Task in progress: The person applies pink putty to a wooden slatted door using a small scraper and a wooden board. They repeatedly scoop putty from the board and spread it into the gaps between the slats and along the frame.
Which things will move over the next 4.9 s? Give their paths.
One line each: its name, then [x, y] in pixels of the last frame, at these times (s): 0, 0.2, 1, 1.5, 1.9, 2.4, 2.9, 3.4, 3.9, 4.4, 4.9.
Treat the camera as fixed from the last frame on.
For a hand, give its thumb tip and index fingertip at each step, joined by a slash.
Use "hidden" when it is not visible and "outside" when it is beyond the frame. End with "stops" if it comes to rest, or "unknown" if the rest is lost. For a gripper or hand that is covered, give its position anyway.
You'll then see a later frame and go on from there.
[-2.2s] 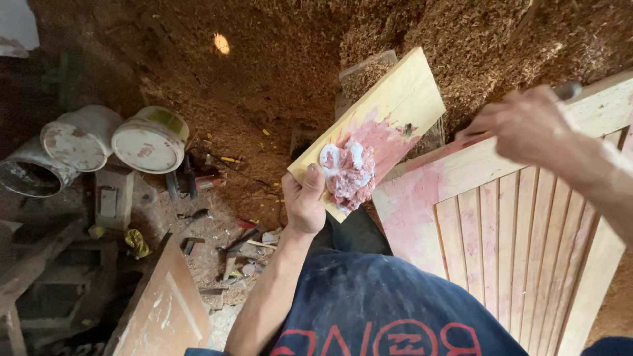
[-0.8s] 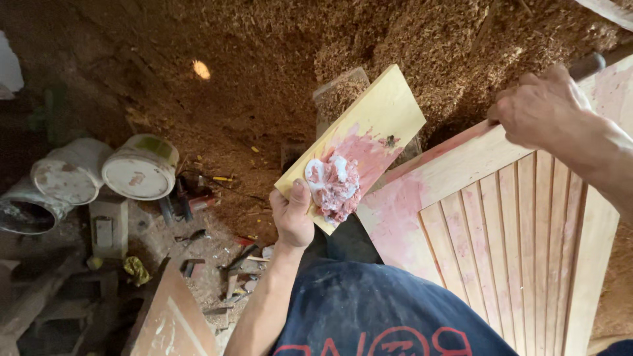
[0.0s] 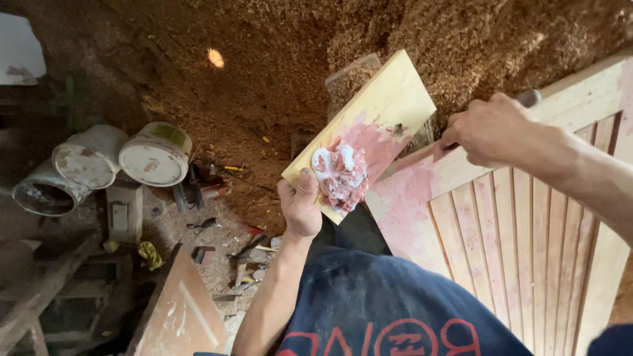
small wooden board with pink putty: [360, 135] [354, 144] [313, 250] [295, 270] [295, 277] [321, 310] [442, 320] outside outside outside [508, 351]
small putty scraper with dark handle: [485, 125] [556, 82] [431, 202] [386, 223] [391, 221] [415, 275] outside outside outside outside outside
left hand: [306, 173]/[325, 154] [294, 187]/[312, 160] [254, 303]/[274, 246] [250, 319]/[261, 274] [254, 321]/[261, 284] outside/[287, 309] [390, 335]/[405, 303] outside/[486, 344] outside outside outside/[512, 347]
right hand: [474, 139]/[441, 148] [526, 131]/[522, 115] [430, 194]/[434, 189] [387, 226]/[379, 206] [393, 210]/[384, 190] [408, 274]/[400, 266] outside outside outside outside outside

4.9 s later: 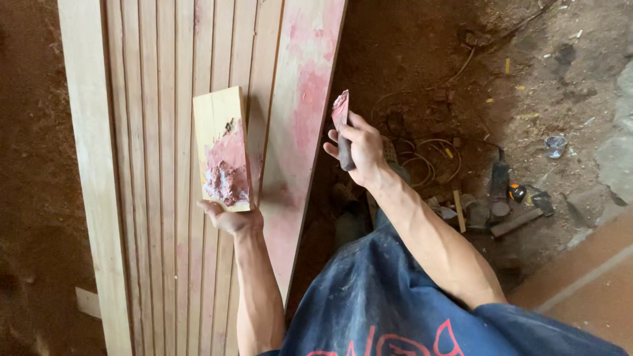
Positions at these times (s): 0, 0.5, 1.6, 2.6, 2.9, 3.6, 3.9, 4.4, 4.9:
small wooden board with pink putty: [222, 149] [219, 150] [224, 144] [237, 142] [236, 144] [286, 61] outside outside outside
small putty scraper with dark handle: [343, 131] [348, 118] [356, 117] [337, 96] [330, 124] [442, 39] outside outside outside
left hand: [199, 202]/[213, 172] [201, 199]/[211, 176] [201, 193]/[213, 168] [218, 187]/[231, 164] [217, 188]/[231, 164] [247, 109]/[267, 82] [279, 13]/outside outside outside
right hand: [342, 126]/[335, 110] [351, 133]/[345, 107] [353, 125]/[353, 92] [344, 104]/[326, 81] [331, 128]/[331, 125] [443, 8]/[422, 18] outside outside outside

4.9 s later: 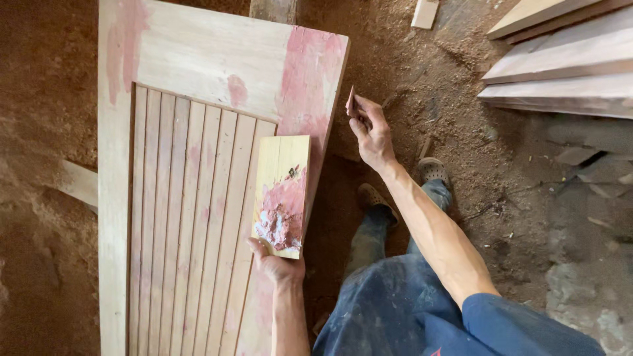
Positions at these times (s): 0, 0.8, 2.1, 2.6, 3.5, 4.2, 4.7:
small wooden board with pink putty: [280, 196] [284, 209] [296, 184] [286, 193] [293, 186] [286, 191] [278, 214]
small putty scraper with dark handle: [356, 115] [359, 102] [363, 75] [362, 81] [365, 86] [344, 145] [336, 152]
left hand: [247, 238]/[265, 215] [261, 258]/[272, 238] [268, 233]/[280, 214] [259, 241]/[271, 218] [262, 235]/[275, 213] [253, 240]/[267, 216] [247, 265]/[261, 239]
right hand: [351, 120]/[355, 97] [349, 92]/[347, 83] [360, 86]/[359, 61] [356, 64]/[352, 54] [364, 89]/[356, 71] [341, 153]/[338, 140] [338, 159]/[333, 144]

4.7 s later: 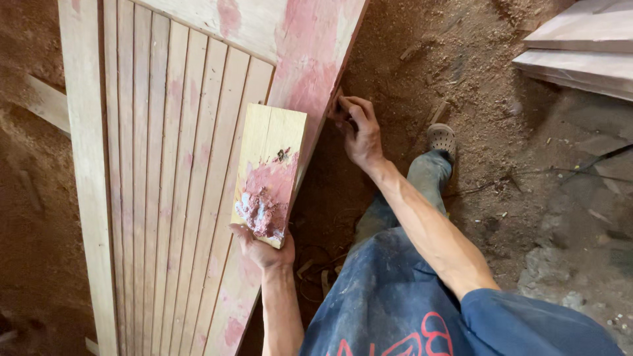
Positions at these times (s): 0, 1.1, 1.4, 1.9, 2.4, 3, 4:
small wooden board with pink putty: [268, 173] [258, 201] [250, 200] [256, 196] [247, 195] [246, 197] [240, 255]
small putty scraper with dark handle: [341, 112] [357, 87] [351, 162] [329, 145] [335, 153] [356, 135] [329, 197]
left hand: [229, 225]/[247, 198] [221, 251]/[239, 223] [217, 253]/[235, 224] [213, 246]/[238, 219] [210, 246]/[229, 221] [210, 248]/[230, 222] [221, 316]/[227, 284]
right hand: [342, 120]/[339, 101] [347, 63]/[348, 53] [335, 158]/[334, 149] [326, 140]/[324, 127] [326, 141]/[328, 123] [351, 121]/[349, 103] [311, 194]/[314, 178]

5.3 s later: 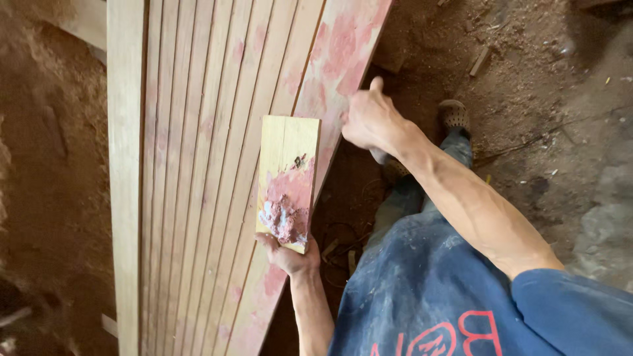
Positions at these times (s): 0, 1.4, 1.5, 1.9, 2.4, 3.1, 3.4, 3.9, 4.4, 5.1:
small wooden board with pink putty: [288, 182] [288, 162] [284, 161] [285, 168] [287, 160] [275, 196] [279, 192] [277, 206] [275, 203] [277, 209]
small putty scraper with dark handle: [364, 135] [359, 159] [371, 133] [378, 86] [370, 120] [359, 126] [342, 166] [341, 151] [348, 169] [339, 188]
left hand: [255, 234]/[269, 206] [249, 208]/[272, 186] [245, 209]/[268, 191] [256, 220]/[272, 197] [257, 217]/[273, 192] [239, 243]/[258, 221] [242, 238]/[261, 217] [238, 248]/[258, 223] [237, 246]/[257, 221] [241, 253]/[261, 229]
right hand: [358, 128]/[352, 116] [348, 150]/[344, 135] [365, 125]/[360, 106] [369, 72]/[369, 62] [367, 128]/[369, 105] [356, 124]/[357, 109] [333, 170]/[334, 156] [344, 159]/[338, 139] [338, 161]/[341, 144] [334, 185]/[331, 170]

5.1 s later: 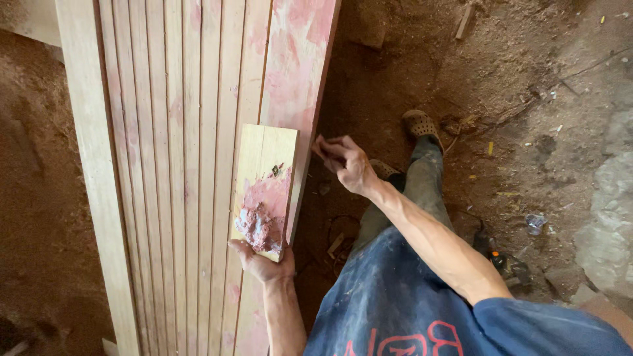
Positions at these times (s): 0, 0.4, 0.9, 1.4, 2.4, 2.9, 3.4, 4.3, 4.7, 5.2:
small wooden board with pink putty: [264, 190] [254, 200] [284, 219] [273, 231] [258, 263] [252, 266] [243, 279] [246, 285] [246, 237] [281, 96]
small putty scraper with dark handle: [330, 158] [338, 153] [333, 145] [335, 149] [325, 162] [338, 178] [353, 166] [310, 264] [317, 174] outside
left hand: [229, 242]/[249, 214] [228, 260]/[240, 230] [267, 287]/[269, 252] [249, 293]/[258, 258] [246, 326]/[249, 294] [240, 330]/[244, 295] [236, 341]/[238, 307] [238, 337]/[240, 301] [236, 293]/[238, 257] [253, 158]/[264, 128]
right hand: [324, 156]/[319, 140] [324, 142]/[323, 133] [331, 153]/[329, 131] [331, 141]/[330, 126] [317, 168]/[311, 148] [338, 175]/[336, 176] [354, 173]/[340, 150] [300, 270]/[295, 257] [304, 174]/[293, 167] outside

